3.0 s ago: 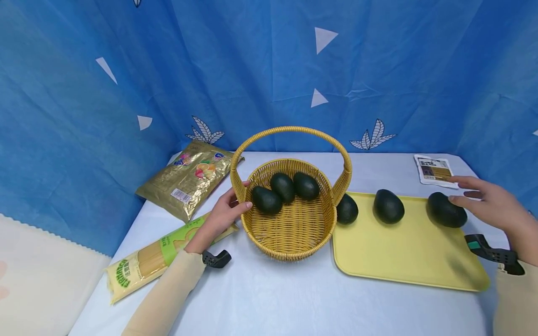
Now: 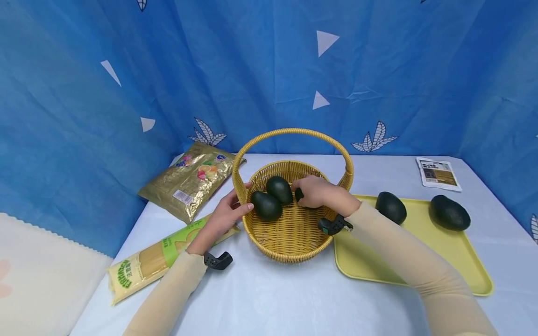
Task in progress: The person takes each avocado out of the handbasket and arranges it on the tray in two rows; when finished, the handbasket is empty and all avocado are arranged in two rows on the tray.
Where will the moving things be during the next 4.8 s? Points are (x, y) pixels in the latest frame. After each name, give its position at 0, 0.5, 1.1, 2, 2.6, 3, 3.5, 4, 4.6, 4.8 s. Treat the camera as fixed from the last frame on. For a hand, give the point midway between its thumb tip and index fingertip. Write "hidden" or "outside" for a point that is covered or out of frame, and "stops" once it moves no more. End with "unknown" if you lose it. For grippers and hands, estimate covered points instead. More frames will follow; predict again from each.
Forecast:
dark green avocado: (303, 193) (302, 194) (305, 197) (356, 230) (356, 247) (354, 251) (353, 252) (351, 254) (357, 255) (352, 253)
right hand: (295, 197) (295, 199) (294, 201) (347, 230) (350, 245) (346, 249) (346, 248) stops

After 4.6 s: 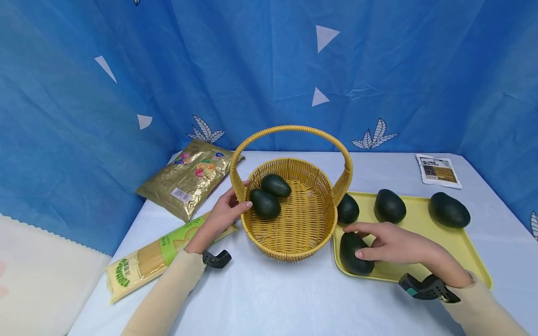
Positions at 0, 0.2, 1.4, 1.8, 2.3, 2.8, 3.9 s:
right hand: (350, 244) (346, 243) (356, 237) (328, 214) (273, 187) (267, 187) (268, 190)

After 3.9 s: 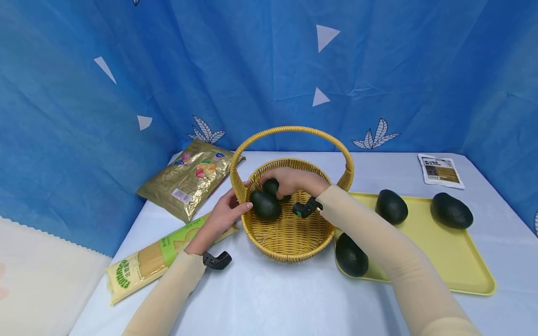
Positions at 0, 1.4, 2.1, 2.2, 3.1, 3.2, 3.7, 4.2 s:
dark green avocado: (274, 189) (311, 208) (346, 218) (352, 219) (396, 232) (397, 236) (404, 254) (406, 260)
right hand: (269, 191) (306, 214) (341, 226) (346, 228) (390, 236) (392, 238) (400, 253) (401, 256)

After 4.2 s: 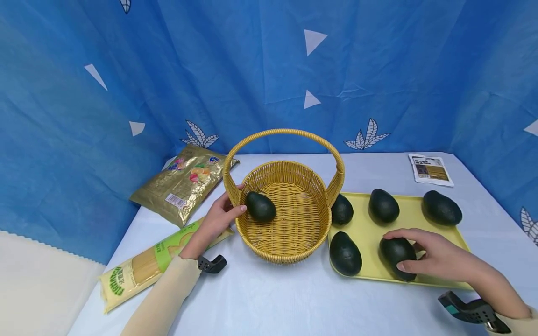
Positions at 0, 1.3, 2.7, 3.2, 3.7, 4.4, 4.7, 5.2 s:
right hand: (393, 254) (394, 250) (393, 241) (387, 219) (319, 216) (262, 212) (253, 214) (251, 214)

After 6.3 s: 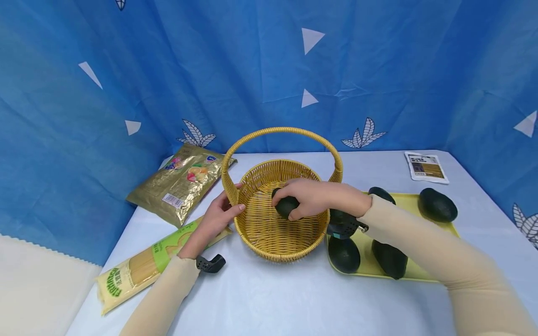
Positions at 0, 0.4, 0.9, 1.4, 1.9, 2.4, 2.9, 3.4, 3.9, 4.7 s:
dark green avocado: (287, 204) (304, 206) (334, 218) (381, 216) (433, 228) (451, 243) (459, 251) (461, 255) (460, 254) (464, 259)
right hand: (280, 214) (299, 215) (328, 227) (377, 224) (427, 230) (447, 243) (454, 249) (453, 252) (451, 246) (454, 248)

